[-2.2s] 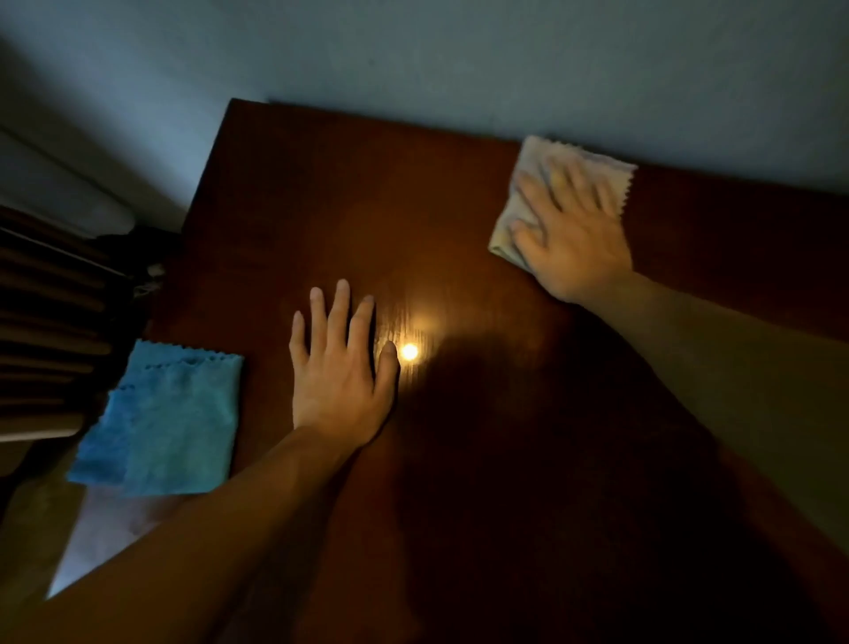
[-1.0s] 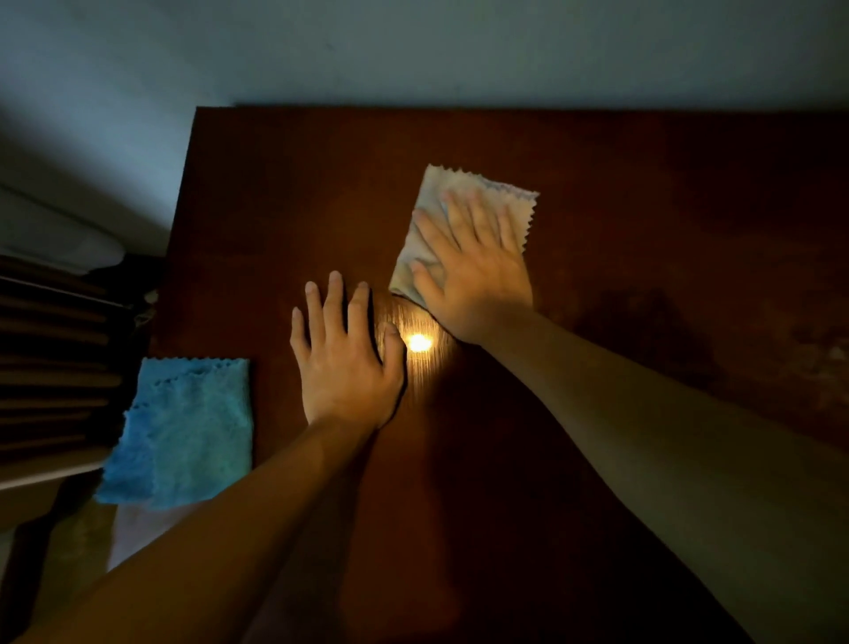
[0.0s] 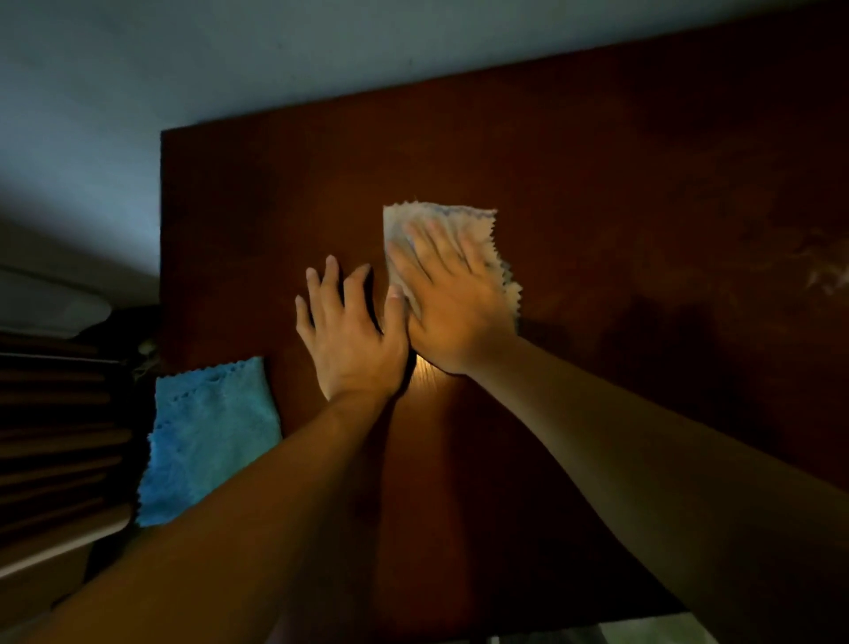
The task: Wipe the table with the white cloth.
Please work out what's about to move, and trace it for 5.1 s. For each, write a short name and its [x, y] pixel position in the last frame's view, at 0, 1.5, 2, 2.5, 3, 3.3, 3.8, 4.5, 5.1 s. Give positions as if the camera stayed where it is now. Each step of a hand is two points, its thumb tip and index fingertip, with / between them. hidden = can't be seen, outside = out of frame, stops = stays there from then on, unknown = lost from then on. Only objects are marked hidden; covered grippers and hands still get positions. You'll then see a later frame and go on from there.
white cloth: [447, 272] [470, 362] [465, 496] [536, 433] [475, 534] [607, 506] [679, 479] [607, 476] [588, 421]
left hand: [393, 287]/[362, 264] [386, 366]/[378, 325] [392, 368]/[382, 323] [403, 364]/[386, 326] [415, 371]/[405, 331] [461, 360]/[453, 314] stops
right hand: [403, 286]/[403, 240] [423, 391]/[420, 333] [401, 529]/[411, 453] [474, 456]/[485, 392] [416, 561]/[421, 486] [546, 517]/[550, 450] [607, 482]/[633, 420] [541, 482]/[557, 418] [519, 425]/[546, 368]

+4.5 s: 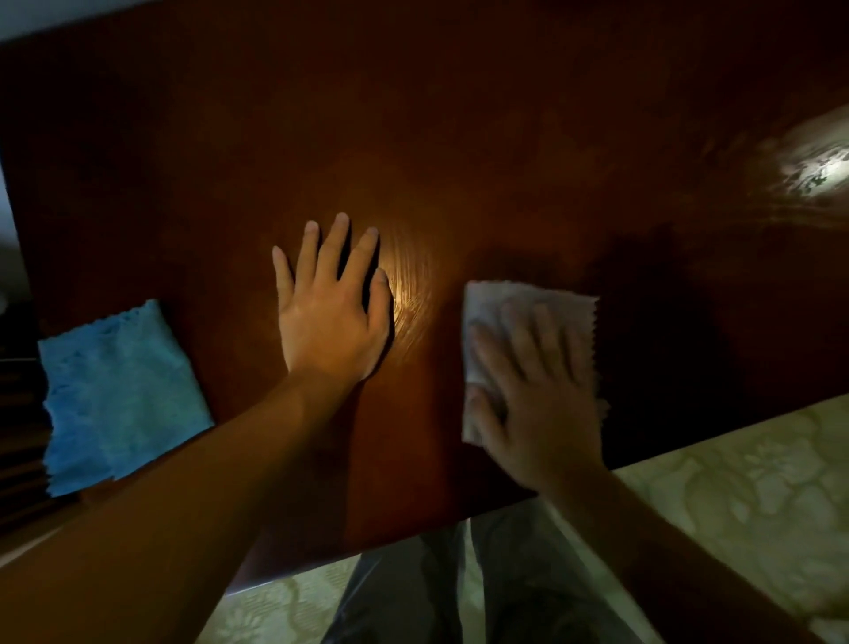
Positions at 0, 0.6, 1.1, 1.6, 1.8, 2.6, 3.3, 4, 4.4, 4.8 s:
white cloth: [532, 364] [510, 315] [530, 294] [550, 270] [459, 284] [552, 190] [404, 155] [529, 66] [409, 62] [435, 42]
left hand: [376, 269]/[363, 225] [377, 269]/[364, 227] [378, 268]/[366, 228] [378, 269]/[365, 227] [376, 267]/[364, 229] [372, 270]/[363, 229] [377, 271]/[354, 227] [361, 125]/[326, 85] [357, 126]/[329, 88] [351, 121]/[326, 85]
right hand: [471, 381]/[482, 320] [445, 331]/[467, 273] [476, 306]/[482, 247] [495, 277]/[513, 227] [402, 302]/[408, 243] [498, 191]/[520, 141] [360, 178]/[352, 126] [487, 80]/[491, 31] [361, 82]/[356, 36] [400, 60]/[380, 12]

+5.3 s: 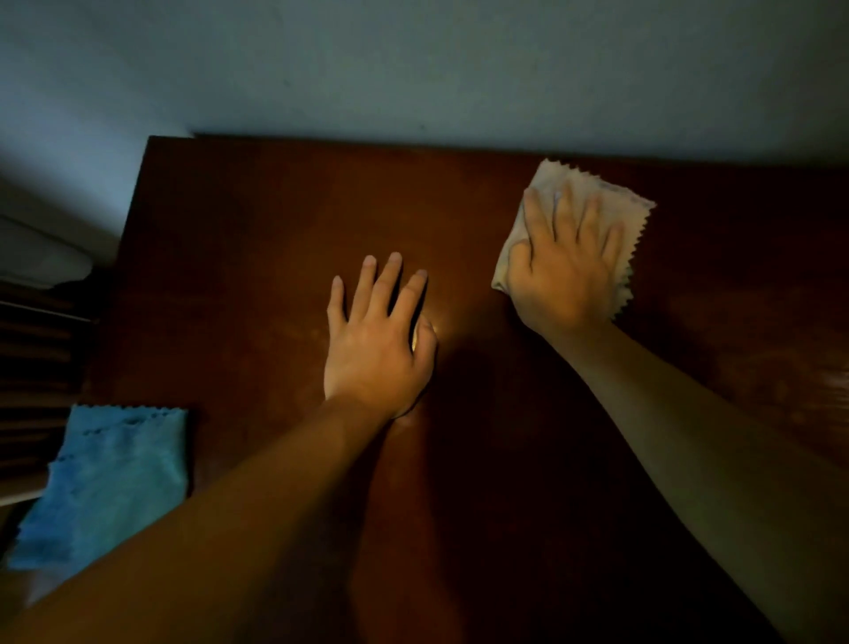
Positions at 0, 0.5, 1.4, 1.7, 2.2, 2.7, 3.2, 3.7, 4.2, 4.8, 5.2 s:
white cloth: [573, 239] [460, 202] [718, 231] [619, 248] [616, 262] [745, 320] [600, 351] [695, 376] [711, 393] [572, 443] [747, 494]
left hand: [425, 316]/[416, 269] [424, 315]/[410, 271] [522, 357]/[517, 309] [523, 357]/[519, 308] [524, 356]/[518, 306] [521, 355]/[515, 306] [521, 353]/[515, 306] [520, 356]/[514, 306] stops
right hand: [527, 239]/[540, 189] [415, 207]/[415, 161] [667, 227]/[685, 177] [572, 256]/[572, 208] [571, 266]/[579, 211] [694, 317]/[715, 266] [545, 361]/[554, 308] [640, 384]/[660, 327] [648, 401]/[670, 341] [520, 453]/[537, 390] [688, 481]/[715, 424]

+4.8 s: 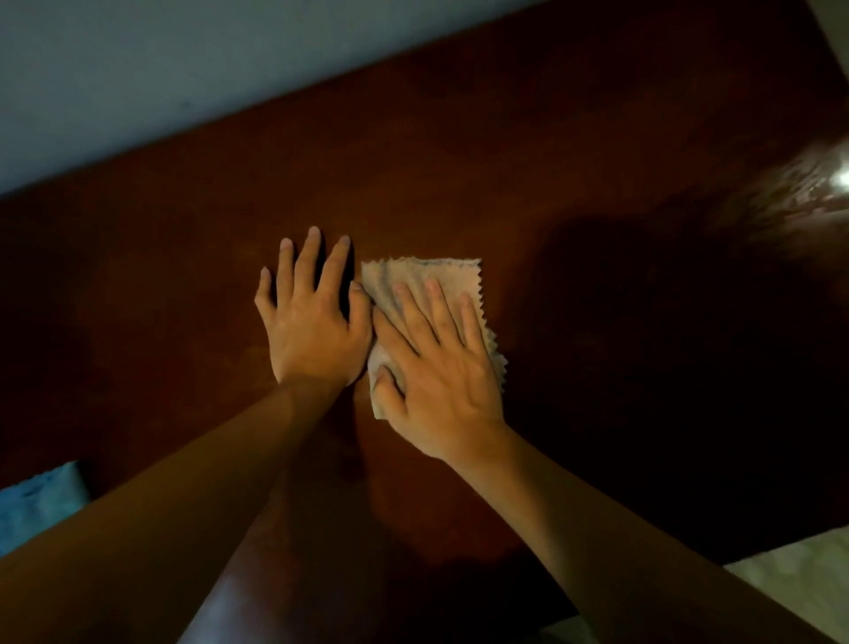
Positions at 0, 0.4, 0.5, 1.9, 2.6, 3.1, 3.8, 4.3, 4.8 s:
white cloth: [431, 335] [583, 311] [596, 312] [598, 393] [421, 511] [550, 482] [417, 559] [588, 525] [651, 509]
left hand: [355, 280]/[336, 238] [352, 282]/[336, 237] [352, 281]/[337, 238] [391, 372]/[392, 324] [390, 373]/[391, 324] [391, 372]/[392, 324] [391, 373]/[392, 324] [477, 369]/[487, 324] [489, 370]/[491, 322]
right hand: [387, 363]/[383, 302] [533, 322]/[545, 263] [548, 326]/[558, 265] [544, 418]/[556, 349] [371, 539]/[374, 465] [497, 484]/[513, 421] [369, 580]/[372, 514] [534, 527]/[553, 464] [594, 510]/[613, 445]

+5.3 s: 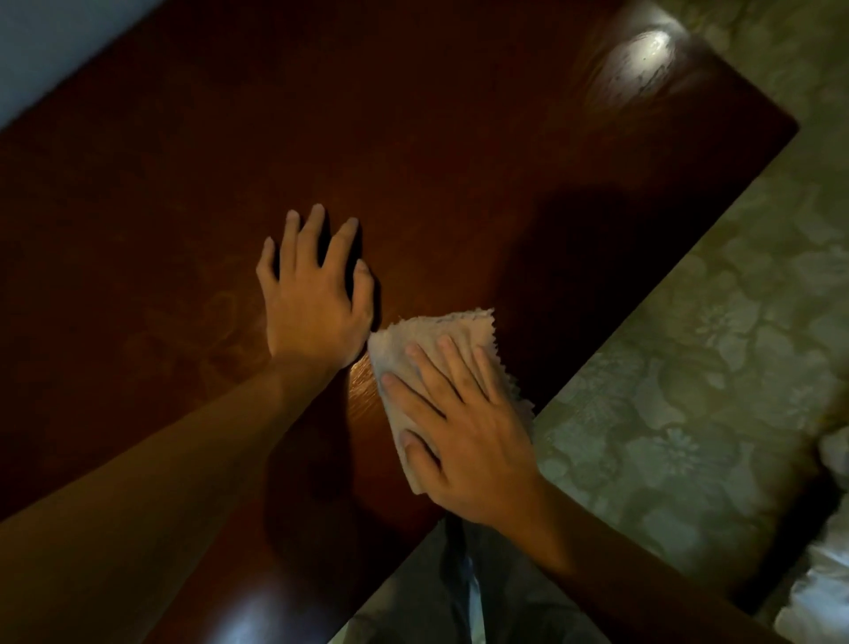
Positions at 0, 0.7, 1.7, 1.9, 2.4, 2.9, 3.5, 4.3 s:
white cloth: [450, 394] [539, 242] [488, 186] [483, 184] [377, 242] [392, 215] [433, 143] [387, 151]
left hand: [359, 259]/[345, 220] [357, 258]/[343, 216] [353, 262]/[344, 218] [352, 262]/[343, 219] [300, 233]/[293, 202] [255, 219]/[234, 179] stops
right hand: [409, 429]/[393, 364] [489, 254]/[501, 193] [440, 210]/[442, 157] [431, 206]/[445, 151] [336, 285]/[325, 227] [350, 252]/[340, 196] [383, 169]/[393, 113] [341, 177]/[339, 125]

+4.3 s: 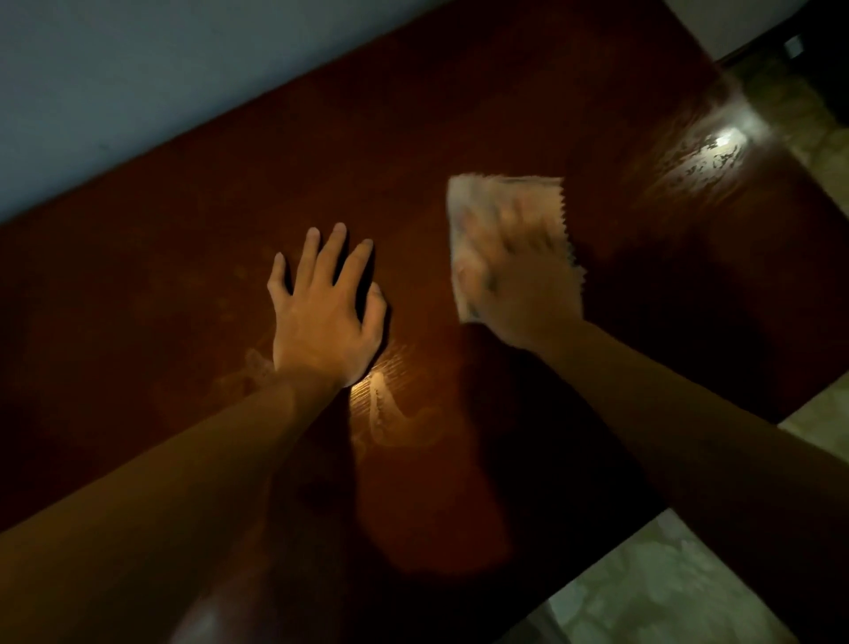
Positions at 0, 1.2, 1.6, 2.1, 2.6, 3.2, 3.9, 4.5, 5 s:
white cloth: [513, 246] [423, 231] [517, 161] [482, 155] [386, 179] [495, 93] [390, 117] [406, 76] [472, 55]
left hand: [374, 281]/[361, 238] [369, 283]/[357, 241] [369, 281]/[358, 240] [369, 281]/[358, 241] [370, 280]/[354, 244] [383, 191]/[353, 159] [377, 196]/[346, 169] [378, 191]/[340, 165] [377, 192]/[339, 166]
right hand: [465, 262]/[469, 208] [376, 261]/[369, 212] [471, 181]/[471, 134] [438, 180]/[433, 130] [349, 209]/[330, 169] [458, 118]/[449, 66] [356, 143]/[334, 105] [374, 94]/[359, 60] [432, 71]/[427, 38]

